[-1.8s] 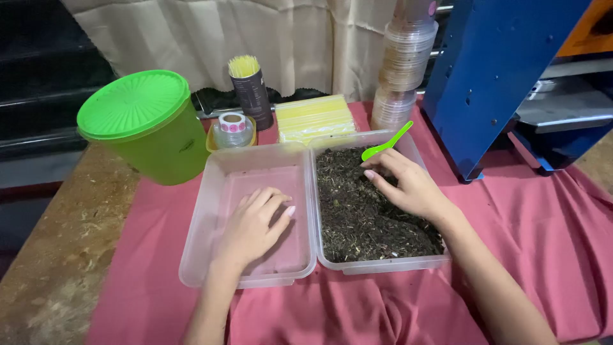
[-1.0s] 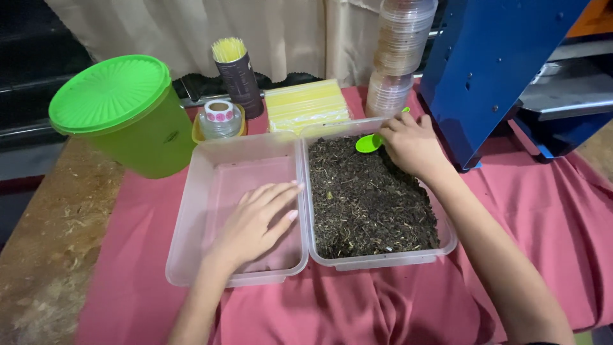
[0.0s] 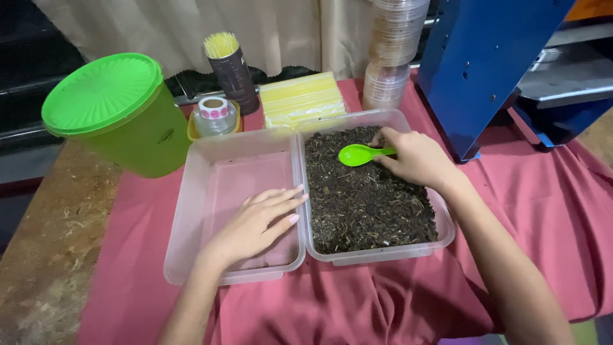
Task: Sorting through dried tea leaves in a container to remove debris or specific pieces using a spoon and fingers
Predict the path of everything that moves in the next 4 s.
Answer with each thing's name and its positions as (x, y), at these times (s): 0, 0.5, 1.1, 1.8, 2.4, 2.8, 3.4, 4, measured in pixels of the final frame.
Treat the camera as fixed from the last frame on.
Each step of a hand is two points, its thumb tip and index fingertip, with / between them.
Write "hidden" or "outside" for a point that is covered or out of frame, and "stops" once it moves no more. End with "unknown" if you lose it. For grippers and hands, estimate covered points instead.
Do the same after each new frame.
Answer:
green plastic spoon: (370, 153) (370, 158) (388, 140) (389, 142) (374, 160) (361, 164) (365, 159) (387, 134)
left hand: (297, 216)/(306, 204) (317, 198)/(318, 181) (313, 191)/(311, 178) (312, 198)/(311, 185) (310, 200)/(310, 186) (314, 207)/(308, 190) (320, 186)/(316, 182) (307, 202)/(309, 181)
right hand: (378, 161)/(378, 143) (375, 158)/(375, 152) (394, 142)/(401, 138) (397, 144)/(398, 142) (378, 160)/(379, 156) (366, 169)/(366, 163) (372, 159)/(369, 152) (394, 138)/(393, 134)

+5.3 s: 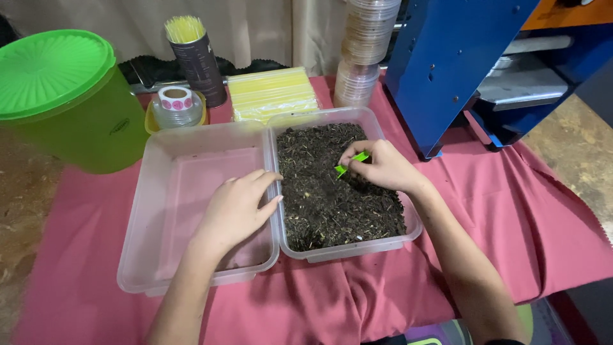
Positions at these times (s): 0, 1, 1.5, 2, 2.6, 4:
green plastic spoon: (349, 164) (337, 159) (316, 191) (334, 162) (336, 177) (332, 178)
right hand: (346, 166)/(341, 167) (349, 156)/(342, 153) (326, 189)/(327, 191) (344, 168)/(343, 160) (343, 175)/(342, 170) (335, 170)/(332, 170)

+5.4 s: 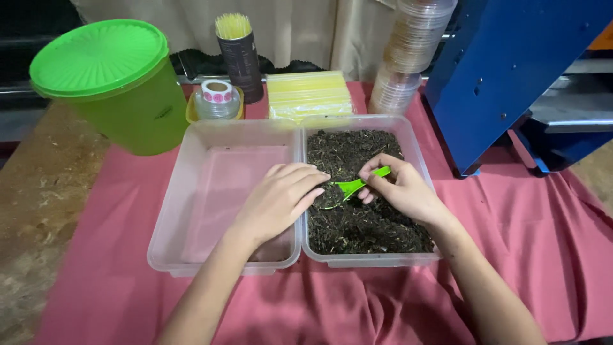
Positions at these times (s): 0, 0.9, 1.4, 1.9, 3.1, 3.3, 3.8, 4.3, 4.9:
green plastic spoon: (353, 186) (361, 172) (351, 182) (371, 183) (364, 183) (362, 182) (369, 168) (374, 182) (374, 182)
left hand: (320, 191)/(325, 180) (317, 190)/(322, 175) (317, 190)/(322, 176) (324, 193)/(332, 181) (335, 191)/(333, 189) (335, 188)/(335, 187) (324, 179)/(327, 171) (323, 178)/(326, 172) (327, 181)/(331, 174)
right hand: (365, 176)/(358, 175) (374, 163)/(369, 162) (366, 171)/(362, 171) (365, 176)/(360, 176) (360, 178)/(355, 175) (362, 176)/(356, 173) (366, 167)/(365, 161) (374, 161)/(383, 165) (352, 189)/(358, 183)

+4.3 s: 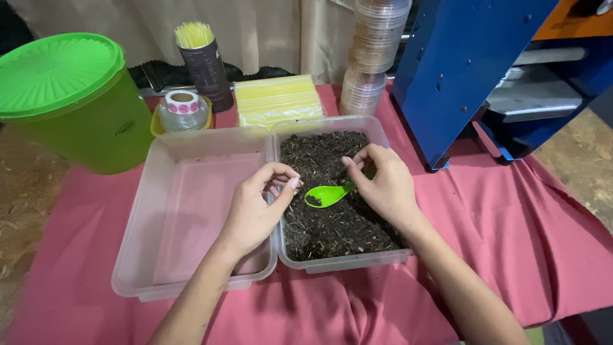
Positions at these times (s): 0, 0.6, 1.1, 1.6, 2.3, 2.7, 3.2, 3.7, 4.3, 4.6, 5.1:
thin brown tea stem: (300, 184) (307, 190) (311, 190) (319, 189) (323, 201) (322, 151) (322, 154) (309, 219) (299, 193) (295, 195) (316, 163)
left hand: (293, 183)/(296, 177) (298, 186)/(302, 180) (301, 189)/(304, 183) (307, 196)/(310, 186) (310, 207)/(311, 202) (304, 164)/(305, 153) (281, 162)/(279, 152) (280, 179)/(262, 151) (258, 179)/(246, 153) (261, 181)/(252, 156) (301, 187)/(305, 151)
right hand: (345, 162)/(355, 166) (323, 192)/(329, 186) (319, 197)/(319, 191) (329, 189)/(328, 185) (333, 202)/(327, 195) (335, 143)/(334, 136) (339, 151)/(339, 142) (336, 210)/(339, 192) (329, 184)/(328, 174) (303, 197)/(306, 193) (327, 171)/(326, 170)

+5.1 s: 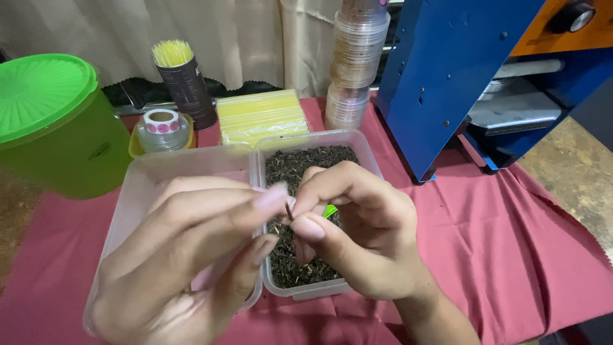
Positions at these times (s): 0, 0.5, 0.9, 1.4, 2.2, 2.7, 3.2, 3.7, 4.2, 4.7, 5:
thin brown tea stem: (289, 211) (292, 201) (289, 214) (288, 215) (289, 248) (289, 273) (303, 268) (314, 268) (303, 262) stops
left hand: (271, 241)/(275, 199) (266, 231)/(277, 198) (267, 238)/(276, 213) (278, 233)/(271, 203) (297, 268)/(289, 243) (265, 293)/(262, 264) (291, 304)/(291, 274) (321, 289)/(312, 277) (313, 288)/(305, 277) stops
right hand: (301, 218)/(301, 215) (303, 214)/(299, 208) (296, 222)/(290, 216) (299, 224)/(296, 218) (319, 280)/(310, 271) (330, 255)/(320, 249) (339, 238)/(324, 236) (324, 233)/(301, 229) (346, 228)/(293, 225) stops

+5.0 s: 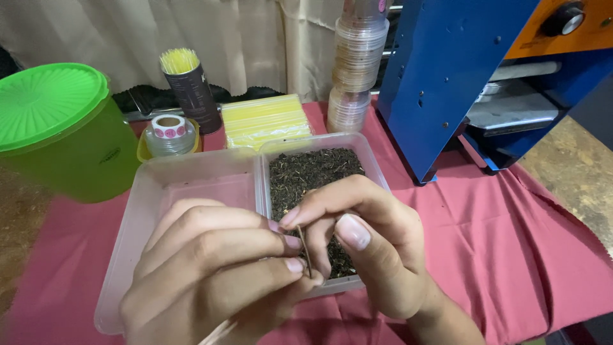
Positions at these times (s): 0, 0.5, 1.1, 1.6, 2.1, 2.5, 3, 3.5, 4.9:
thin brown tea stem: (306, 251) (304, 252) (294, 246) (283, 245) (263, 237) (203, 227) (198, 252) hidden hidden
left hand: (314, 279)/(305, 266) (315, 277)/(304, 266) (282, 282)/(283, 258) (260, 263)/(250, 239) (247, 244)/(242, 224) (199, 211)/(196, 211) (164, 221)/(151, 208) (165, 226)/(167, 221) (269, 212)/(254, 196)
right hand: (344, 224)/(296, 217) (344, 226)/(296, 218) (313, 226)/(303, 217) (310, 235)/(299, 229) (283, 237)/(275, 231) (213, 236)/(219, 235) (205, 255)/(214, 251) (213, 247)/(220, 245) (345, 199)/(350, 191)

